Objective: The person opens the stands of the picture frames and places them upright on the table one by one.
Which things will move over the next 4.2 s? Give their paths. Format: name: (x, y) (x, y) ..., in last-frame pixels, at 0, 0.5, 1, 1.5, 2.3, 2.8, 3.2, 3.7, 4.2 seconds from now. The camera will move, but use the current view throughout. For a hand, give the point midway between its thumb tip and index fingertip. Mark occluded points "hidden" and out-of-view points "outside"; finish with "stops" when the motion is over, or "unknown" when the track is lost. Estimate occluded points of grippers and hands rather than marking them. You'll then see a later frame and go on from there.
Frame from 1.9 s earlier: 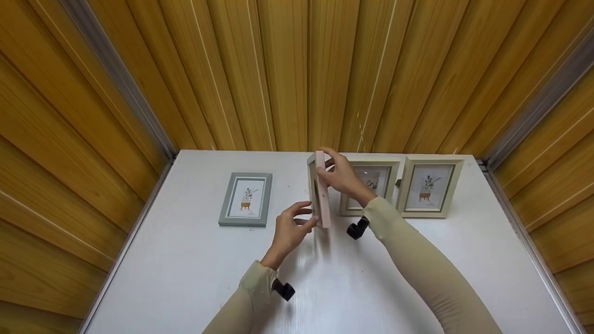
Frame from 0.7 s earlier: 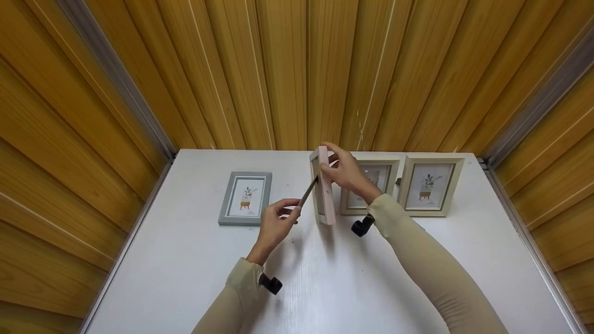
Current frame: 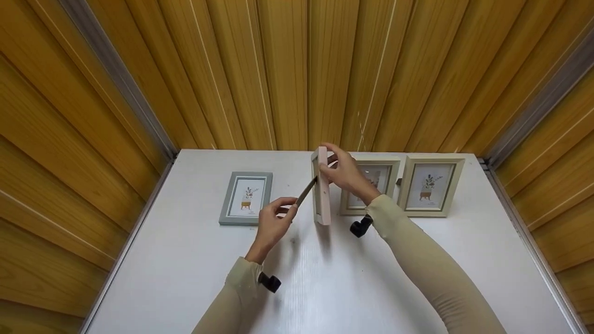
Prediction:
pink picture frame with blue flower picture: (322, 186) (318, 184) (313, 182) (312, 184) (307, 185) stops
left hand: (303, 206) (311, 189) (320, 190) (320, 201) (314, 203) (297, 200) (289, 202) stops
right hand: (325, 158) (321, 157) (315, 156) (313, 159) (310, 158) (323, 171) (327, 178) stops

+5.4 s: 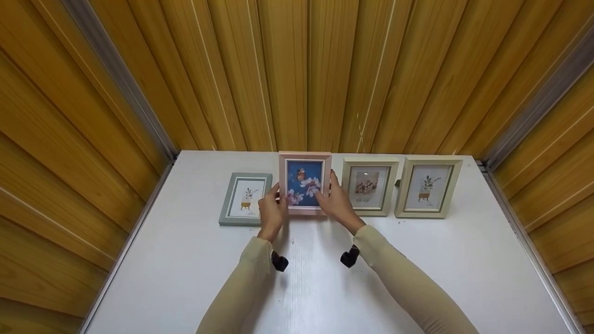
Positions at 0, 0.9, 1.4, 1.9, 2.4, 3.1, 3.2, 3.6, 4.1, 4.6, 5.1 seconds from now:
left hand: (289, 191) (293, 191) (293, 189) (293, 189) (292, 191) (285, 192) (281, 193) (261, 193) (240, 193) (236, 194) (231, 194)
right hand: (329, 182) (331, 186) (331, 185) (331, 185) (332, 187) (335, 187) (335, 185) (317, 189) (278, 196) (265, 196) (264, 195)

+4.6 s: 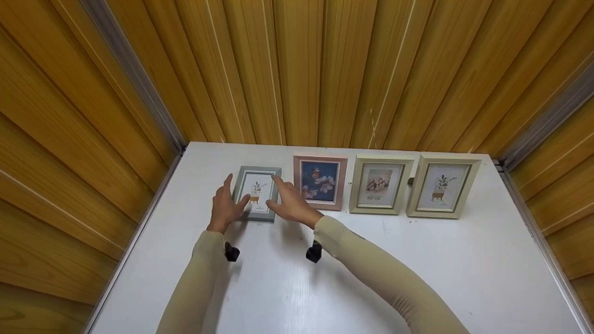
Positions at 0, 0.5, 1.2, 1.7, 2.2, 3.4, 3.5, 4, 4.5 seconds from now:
blue-grey picture frame with plant picture: (256, 193) (256, 193) (257, 193) (257, 193) (257, 194) (259, 211) stops
left hand: (244, 187) (240, 187) (243, 191) (246, 192) (246, 194) (243, 213) stops
right hand: (274, 191) (273, 190) (275, 191) (275, 192) (274, 193) (282, 213) stops

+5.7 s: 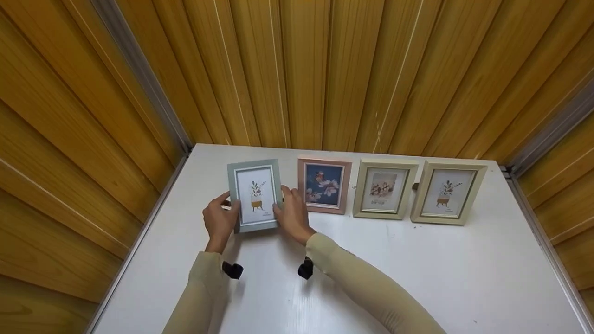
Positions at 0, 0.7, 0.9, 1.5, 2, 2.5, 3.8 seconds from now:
blue-grey picture frame with plant picture: (255, 196) (256, 192) (256, 192) (260, 193) (264, 195) stops
left hand: (239, 199) (238, 196) (238, 195) (243, 195) (253, 197) (257, 201) (262, 208)

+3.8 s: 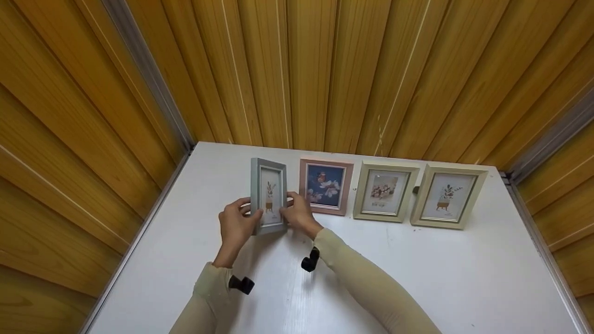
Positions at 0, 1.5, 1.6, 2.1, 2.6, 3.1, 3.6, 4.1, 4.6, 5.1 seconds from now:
blue-grey picture frame with plant picture: (270, 196) (277, 192) (277, 192) (277, 192) (275, 190) (276, 189) (279, 188) (283, 189) stops
left hand: (263, 207) (273, 202) (274, 202) (276, 203) (281, 202) (283, 206) (281, 205) (285, 214) (286, 215) (274, 213)
right hand: (287, 205) (265, 163) (266, 164) (268, 164) (272, 161) (276, 160) (279, 161) (283, 161) stops

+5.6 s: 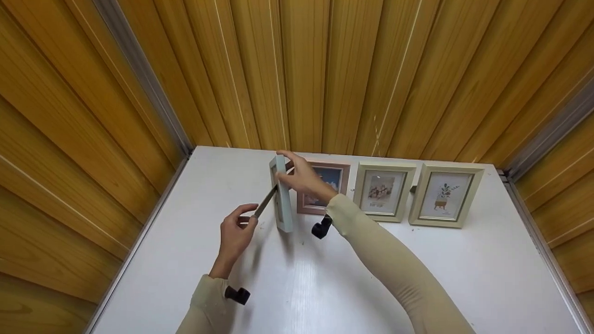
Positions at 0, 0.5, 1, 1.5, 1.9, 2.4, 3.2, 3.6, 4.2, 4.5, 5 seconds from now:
blue-grey picture frame with plant picture: (281, 193) (279, 193) (276, 195) (273, 197) (271, 199) (270, 199) (258, 196) (257, 194) (263, 195) (264, 194) (262, 189)
left hand: (262, 215) (263, 208) (277, 204) (280, 205) (281, 209) (280, 209) (258, 207) (250, 209) (252, 210) (252, 210) (244, 201)
right hand: (281, 166) (279, 166) (275, 169) (271, 170) (269, 174) (268, 174) (270, 170) (278, 179) (285, 182) stops

